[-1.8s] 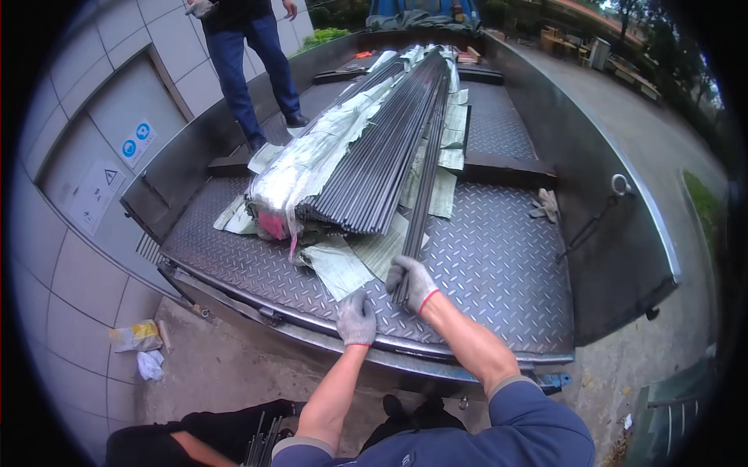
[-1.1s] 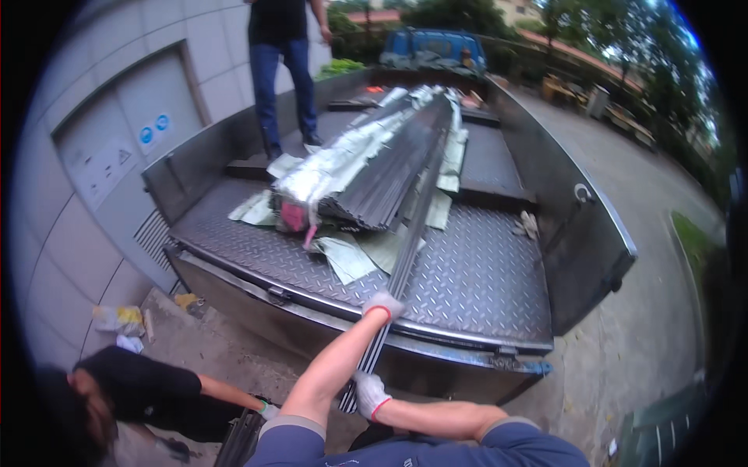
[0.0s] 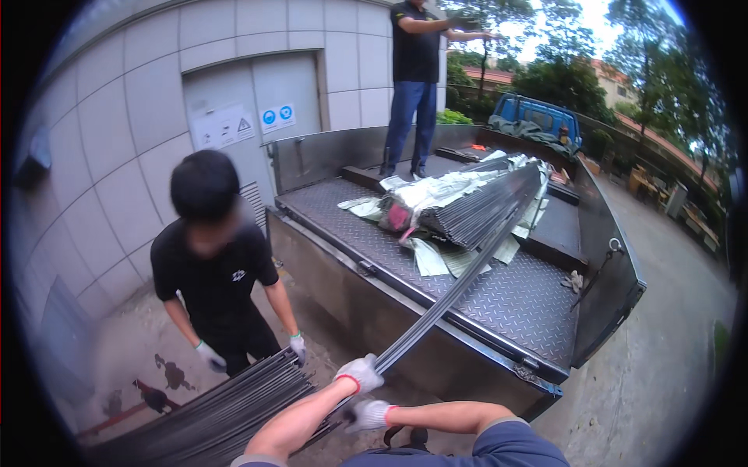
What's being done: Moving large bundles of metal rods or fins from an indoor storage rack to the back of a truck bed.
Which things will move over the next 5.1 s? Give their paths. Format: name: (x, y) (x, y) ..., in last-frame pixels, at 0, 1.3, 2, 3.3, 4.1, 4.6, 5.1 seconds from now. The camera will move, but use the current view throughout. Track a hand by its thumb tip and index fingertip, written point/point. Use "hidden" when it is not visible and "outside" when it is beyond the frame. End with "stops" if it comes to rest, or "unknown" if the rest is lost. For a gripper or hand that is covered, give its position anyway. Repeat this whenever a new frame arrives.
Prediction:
small bundle of long metal rods: (465, 280) (375, 364) (323, 386) (316, 401) (273, 430) (225, 452) (198, 457)
left hand: (378, 377)/(371, 366) (298, 443)/(304, 435) (259, 415)/(266, 409) (246, 428)/(252, 423) (237, 434)/(243, 429) (201, 457)/(205, 452) (206, 454)/(210, 450)
right hand: (345, 427)/(343, 416) (395, 367)/(390, 359) (310, 408)/(305, 397) (377, 365)/(368, 356) (361, 386)/(351, 375) (349, 399)/(347, 390) (342, 403)/(336, 388)

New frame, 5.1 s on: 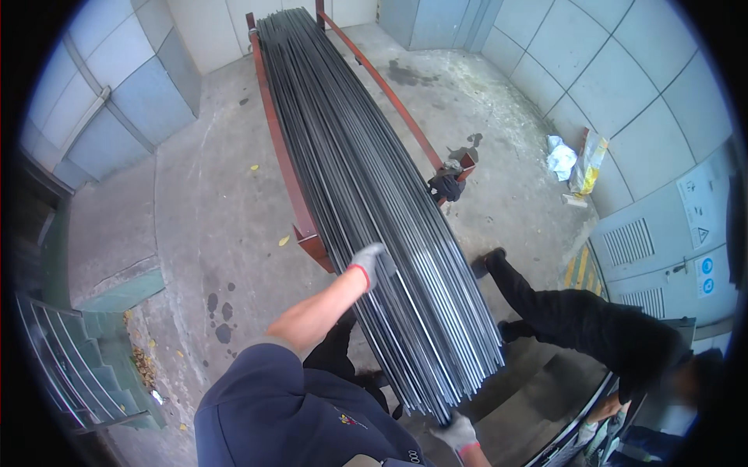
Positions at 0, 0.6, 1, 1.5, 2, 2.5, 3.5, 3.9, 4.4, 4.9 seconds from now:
small bundle of long metal rods: (376, 233) (347, 187) hidden hidden hidden hidden hidden hidden hidden hidden
left hand: (382, 245)/(388, 252) (373, 274)/(365, 264) (404, 328)/(408, 321) (399, 435)/(403, 435) outside outside outside outside outside outside
right hand: (429, 429)/(447, 417) (399, 326)/(420, 311) (440, 341)/(451, 343) outside outside outside outside outside outside outside

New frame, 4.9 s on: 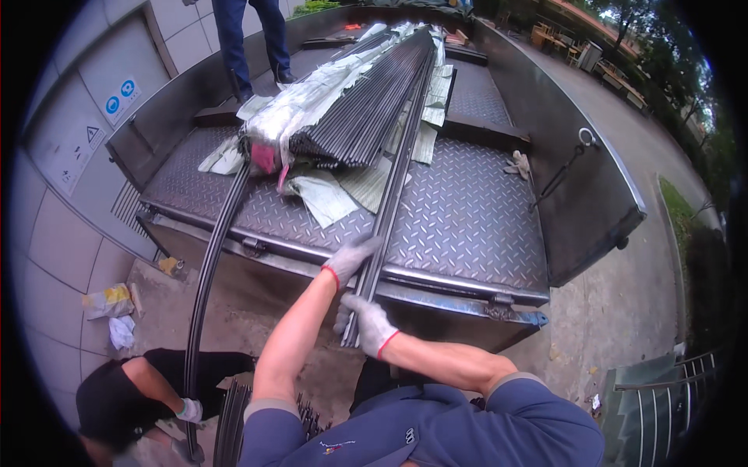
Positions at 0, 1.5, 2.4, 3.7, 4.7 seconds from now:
small bundle of long metal rods: (406, 152) (370, 338) (313, 406) (301, 427) outside
left hand: (376, 240)/(374, 239) (363, 428)/(357, 417) outside/(284, 457) outside outside
right hand: (346, 296)/(343, 305) (384, 313)/(366, 311) (341, 367)/(327, 360) (360, 309)/(332, 299) (309, 447)/(305, 427)

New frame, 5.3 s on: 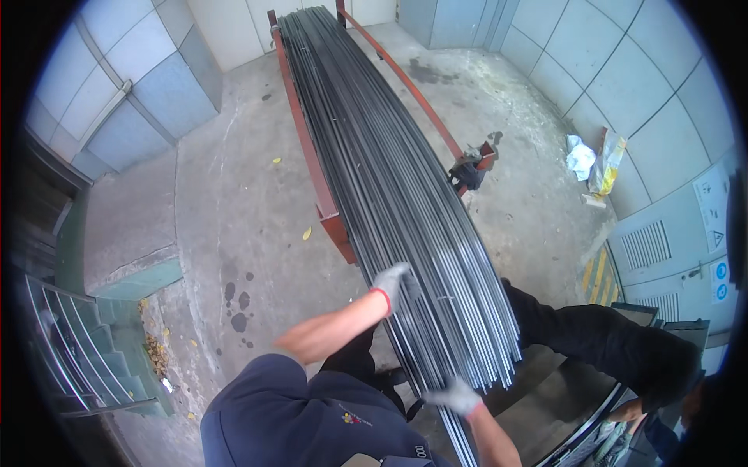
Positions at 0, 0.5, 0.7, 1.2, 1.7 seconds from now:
small bundle of long metal rods: (385, 259) (370, 213) (356, 190) hidden hidden
left hand: (406, 264)/(412, 274) (386, 231)/(371, 229) (380, 263)/(368, 251) (399, 303)/(405, 291) (383, 383)/(378, 380)
right hand: (427, 399)/(437, 382) (419, 361)/(436, 348) (405, 328)/(424, 313) (520, 361)/(533, 360) (412, 404)/(397, 406)

